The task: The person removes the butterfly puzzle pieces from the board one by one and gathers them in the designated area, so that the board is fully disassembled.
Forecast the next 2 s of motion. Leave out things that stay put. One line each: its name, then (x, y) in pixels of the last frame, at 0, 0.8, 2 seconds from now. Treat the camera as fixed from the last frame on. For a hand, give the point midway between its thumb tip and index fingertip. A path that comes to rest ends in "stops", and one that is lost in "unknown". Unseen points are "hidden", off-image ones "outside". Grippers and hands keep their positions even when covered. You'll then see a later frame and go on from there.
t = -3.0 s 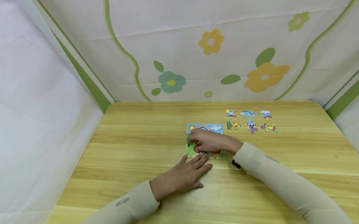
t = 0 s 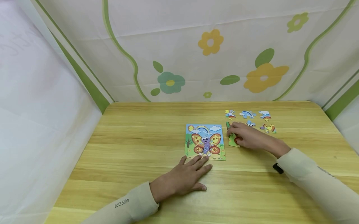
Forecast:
right hand: (232, 139) (232, 138) (219, 140)

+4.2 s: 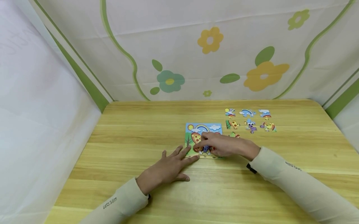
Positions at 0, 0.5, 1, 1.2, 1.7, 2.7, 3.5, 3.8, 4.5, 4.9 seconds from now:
puzzle piece with purple butterfly lower body: (205, 149) (205, 149) (205, 148) (213, 145) (247, 139) (253, 139) stops
right hand: (203, 150) (203, 151) (204, 147) (214, 144) (248, 139) (255, 138) (225, 143) (217, 147) (214, 151) (214, 153)

